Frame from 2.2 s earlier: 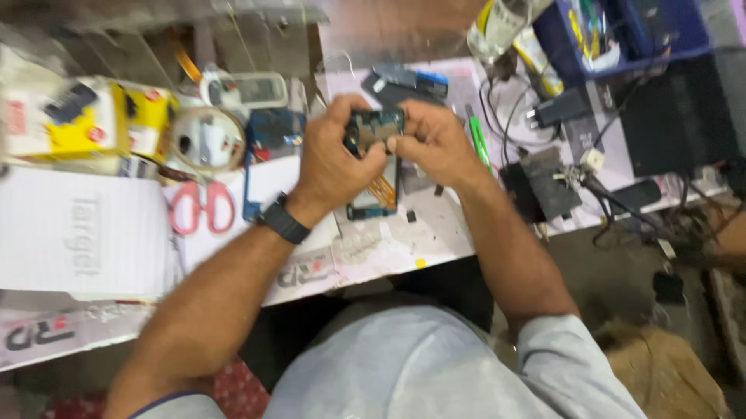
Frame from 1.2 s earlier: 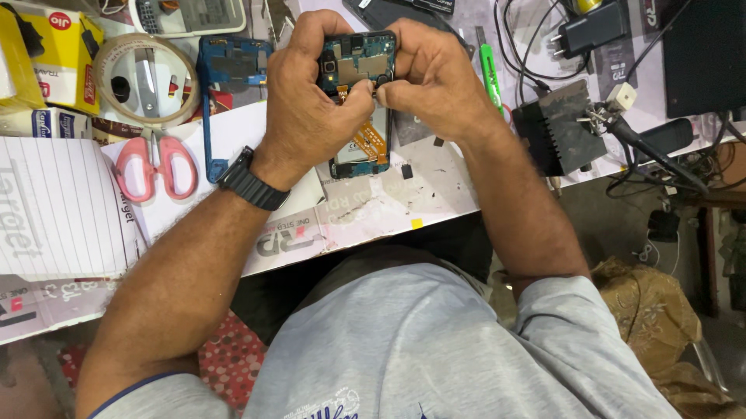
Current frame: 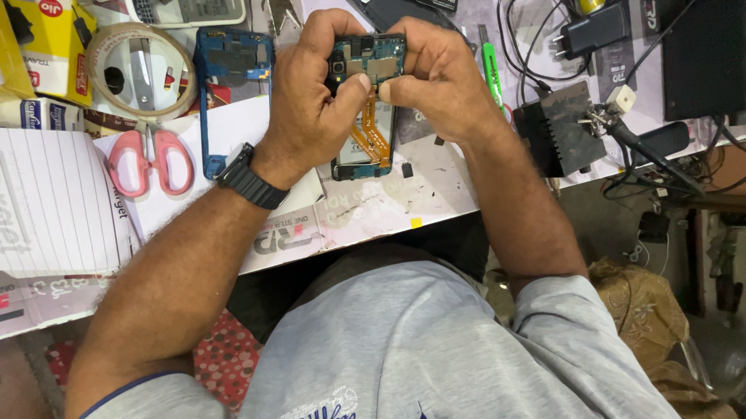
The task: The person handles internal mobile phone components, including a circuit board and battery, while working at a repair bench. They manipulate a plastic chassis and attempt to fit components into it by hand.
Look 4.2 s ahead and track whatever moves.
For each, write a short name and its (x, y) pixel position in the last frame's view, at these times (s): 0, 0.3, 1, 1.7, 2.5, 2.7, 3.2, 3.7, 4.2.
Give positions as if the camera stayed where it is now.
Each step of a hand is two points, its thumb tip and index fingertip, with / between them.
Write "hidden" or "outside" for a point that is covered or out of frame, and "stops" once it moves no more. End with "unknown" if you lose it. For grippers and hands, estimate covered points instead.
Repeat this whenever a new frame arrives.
left hand: (360, 76)/(355, 44) (368, 76)/(355, 43) (370, 77)/(352, 44) (370, 78)/(353, 37) (372, 89)/(362, 28) (373, 89)/(362, 33) (376, 90)/(366, 38) (375, 89)/(361, 36) (379, 87)/(362, 33)
right hand: (386, 92)/(382, 64) (386, 91)/(382, 66) (380, 103)/(374, 63) (385, 98)/(384, 56) (393, 85)/(385, 56) (393, 86)/(386, 54) (396, 85)/(393, 58) (394, 82)/(394, 65) (397, 79)/(393, 54)

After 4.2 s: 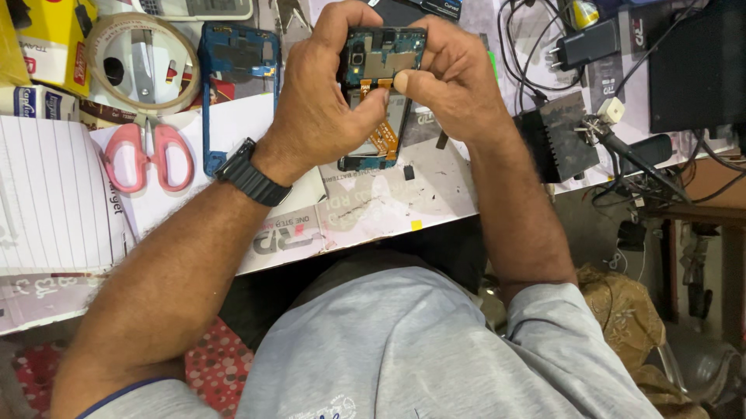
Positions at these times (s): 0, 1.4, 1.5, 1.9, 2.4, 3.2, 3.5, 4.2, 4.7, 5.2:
left hand: (384, 88)/(372, 32) (388, 91)/(377, 61) (390, 89)/(379, 59) (388, 91)/(378, 64) (389, 92)/(382, 61) (391, 95)/(377, 63) (390, 94)/(376, 62) (390, 93)/(377, 59) (390, 93)/(378, 56) (385, 92)/(374, 62)
right hand: (401, 80)/(398, 55) (407, 85)/(401, 52) (408, 86)/(401, 53) (406, 87)/(402, 56) (404, 101)/(401, 55) (407, 90)/(403, 62) (405, 89)/(404, 61) (404, 85)/(402, 59) stops

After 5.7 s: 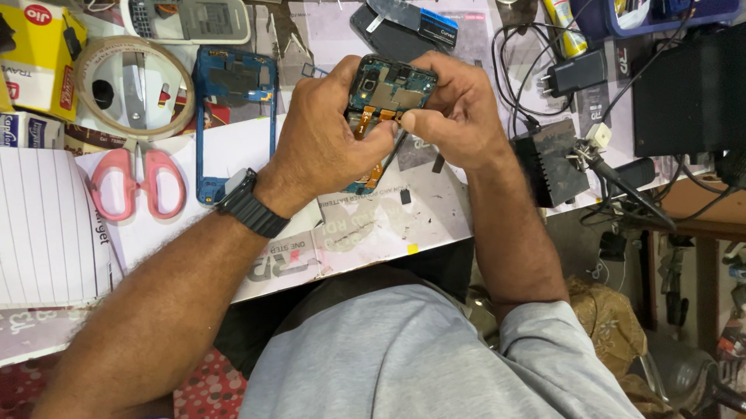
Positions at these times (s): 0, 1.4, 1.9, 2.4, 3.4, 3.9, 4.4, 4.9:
opened smartphone with orange flex cables: (374, 121) (353, 107) (346, 106) (348, 103) (352, 106) (354, 113) (359, 117) (355, 120)
left hand: (390, 123)/(380, 93) (358, 90)/(363, 85) (343, 77)/(352, 78) (352, 90)/(351, 83) (354, 92)/(354, 87) (357, 100)/(357, 94) (358, 105)/(355, 97) (338, 87)/(351, 99)
right hand: (407, 120)/(399, 88) (435, 81)/(434, 78) (366, 153)/(370, 106) (372, 157)/(373, 100) (405, 217)/(403, 192) (400, 215)/(400, 198) (408, 207)/(406, 196) (415, 209)/(420, 190)

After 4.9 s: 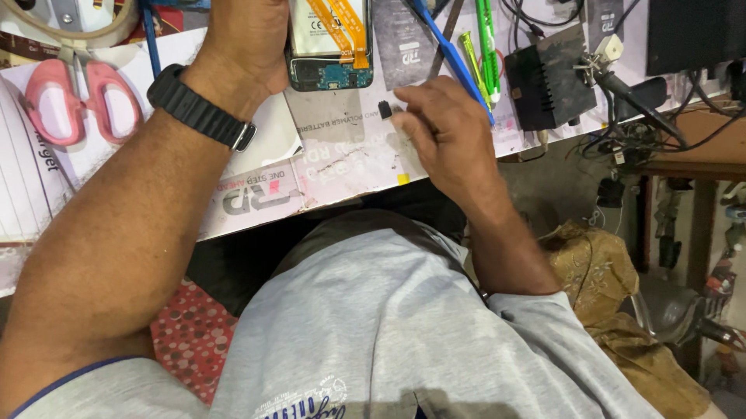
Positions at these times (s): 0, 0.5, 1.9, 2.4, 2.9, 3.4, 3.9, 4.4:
small black memory card: (385, 109) (381, 107) (392, 126) (381, 108) (383, 95) (386, 91) (390, 84) (395, 85)
right hand: (399, 117)/(403, 93) (379, 115)/(391, 100) (389, 123)/(393, 139) (377, 110)/(400, 104) (382, 102)/(398, 89) (384, 98)/(401, 84) (388, 96)/(405, 71) (389, 98)/(410, 71)

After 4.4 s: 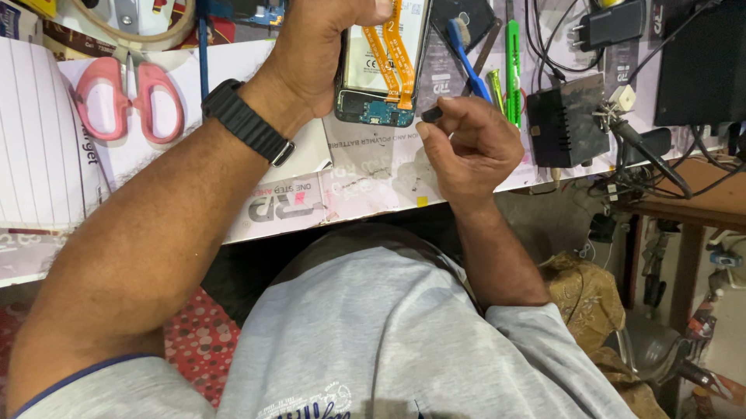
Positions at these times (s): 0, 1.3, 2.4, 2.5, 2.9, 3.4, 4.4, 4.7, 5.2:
opened smartphone with orange flex cables: (386, 34) (386, 41) (380, 47) (379, 53) (401, 36) (405, 37) (410, 40) (406, 41) (406, 45)
small black memory card: (431, 114) (425, 117) (433, 114) (433, 113) (465, 130) (467, 109) (458, 103) (458, 102) (444, 114)
left hand: (382, 11)/(388, 6) (383, 20)/(389, 14) (374, 33)/(380, 33) (358, 23)/(373, 35) (374, 37)/(405, 5) (380, 36)/(413, 6) (392, 46)/outside (392, 49)/outside (393, 51)/outside
right hand: (424, 125)/(449, 103) (421, 127)/(438, 109) (427, 124)/(448, 109) (426, 123)/(450, 109) (470, 147)/(467, 119) (489, 108)/(471, 105) (481, 101)/(472, 99) (480, 103)/(469, 102) (441, 129)/(464, 110)

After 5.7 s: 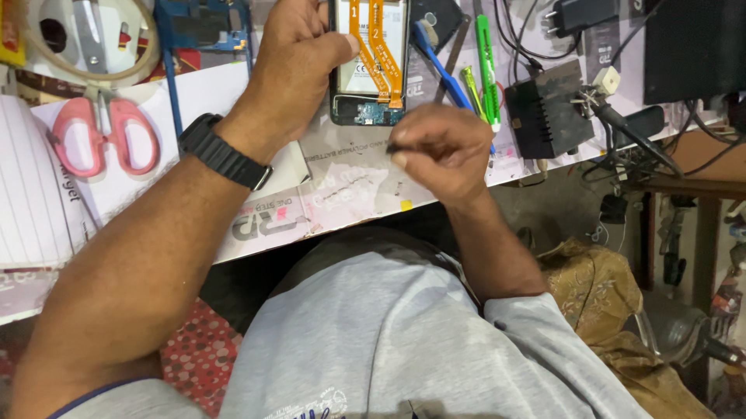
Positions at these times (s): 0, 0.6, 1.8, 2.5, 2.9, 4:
opened smartphone with orange flex cables: (369, 40) (367, 37) (375, 40) (385, 27) (365, 19) outside
small black memory card: (393, 148) (422, 127) (403, 121) (415, 104) (402, 118) (369, 152)
left hand: (354, 45)/(370, 12) (348, 39)/(363, 23) (356, 44)/(366, 33) (365, 31)/(355, 21) (357, 18)/(367, 13) (356, 3)/outside
right hand: (401, 154)/(408, 136) (419, 136)/(438, 119) (404, 127)/(418, 116) (417, 115)/(433, 106) (395, 172)/(386, 160) (602, 15)/(574, 15)

